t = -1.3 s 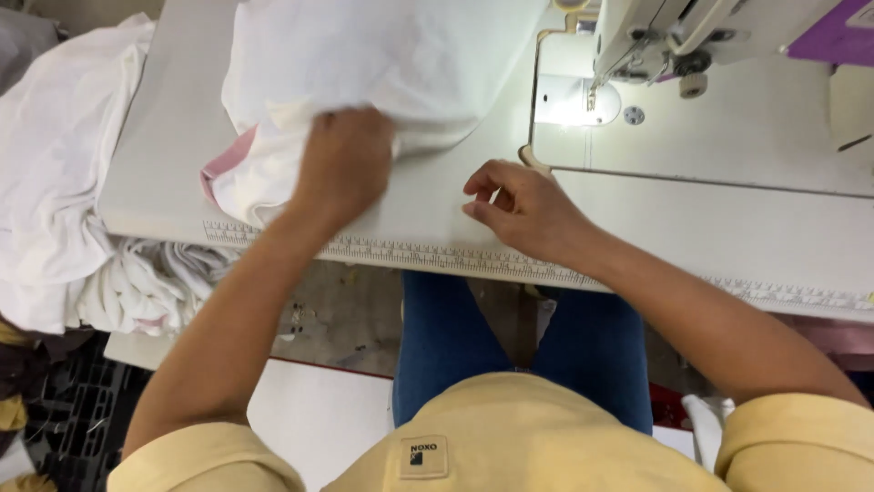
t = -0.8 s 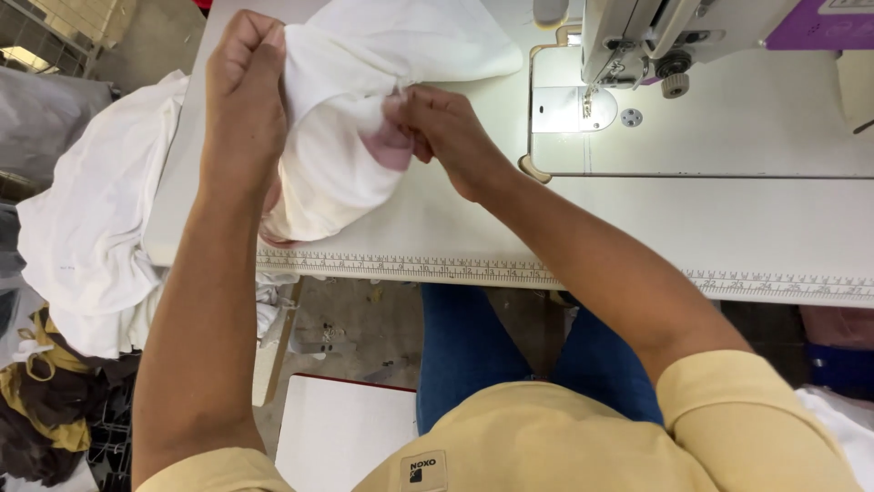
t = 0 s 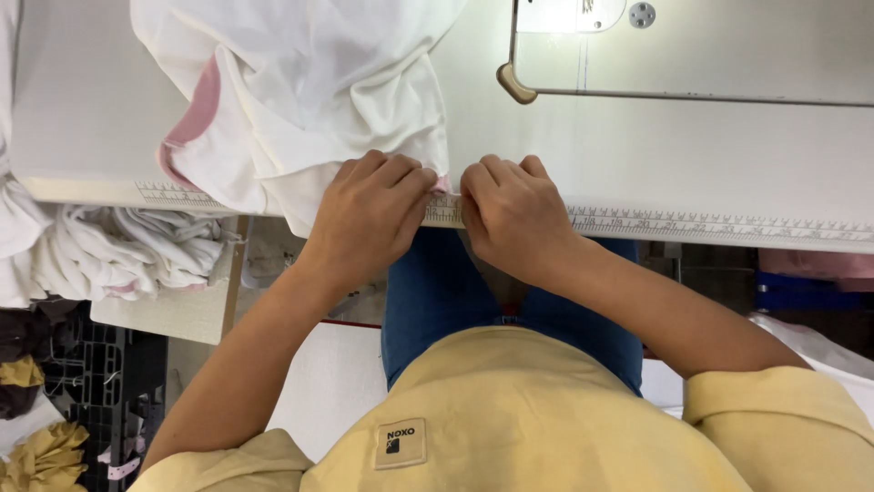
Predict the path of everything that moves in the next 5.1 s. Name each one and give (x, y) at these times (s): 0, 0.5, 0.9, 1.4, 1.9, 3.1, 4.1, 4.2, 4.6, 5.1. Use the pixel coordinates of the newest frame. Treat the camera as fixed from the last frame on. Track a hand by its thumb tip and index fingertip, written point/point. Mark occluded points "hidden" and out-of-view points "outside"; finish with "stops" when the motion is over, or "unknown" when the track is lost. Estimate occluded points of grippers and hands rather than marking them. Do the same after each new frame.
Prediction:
white garment with pink trim: (300, 75) (324, 49) outside outside outside outside outside outside outside outside
left hand: (427, 189)/(427, 189) (511, 127)/(520, 127) (571, 13)/(573, 15) (569, 19)/(573, 20) (561, 12)/(559, 26) outside/(558, 24) outside/(554, 5) outside/(553, 8) (565, 4)/(554, 23) (539, 12)/(540, 27)
right hand: (463, 192)/(466, 195) (551, 133)/(535, 120) (593, 68)/(584, 47) (605, 49)/(593, 44) (600, 49)/(580, 32) (623, 20)/(620, 35) (663, 31)/(650, 58) (667, 30)/(651, 58) (651, 20)/(640, 45) (653, 22)/(649, 19)

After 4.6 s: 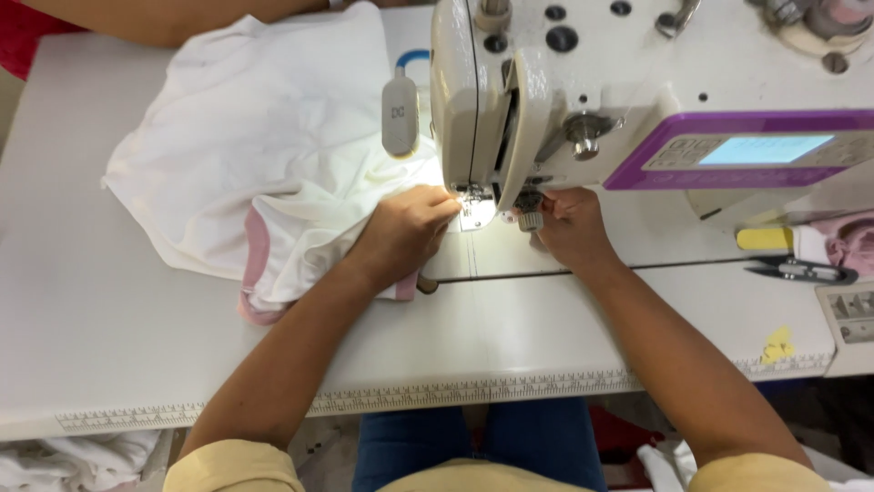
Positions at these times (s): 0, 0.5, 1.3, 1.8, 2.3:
white garment with pink trim: (270, 161) (274, 190) (250, 213) (252, 212) (252, 204)
left hand: (449, 208)/(443, 223) (431, 216)/(433, 227) (436, 243)/(430, 243) (429, 240)/(432, 243) (430, 246)/(433, 239)
right hand: (525, 202)/(522, 220) (514, 224)/(511, 224) (465, 200)/(479, 203) (489, 206)/(499, 216) (447, 251)/(428, 226)

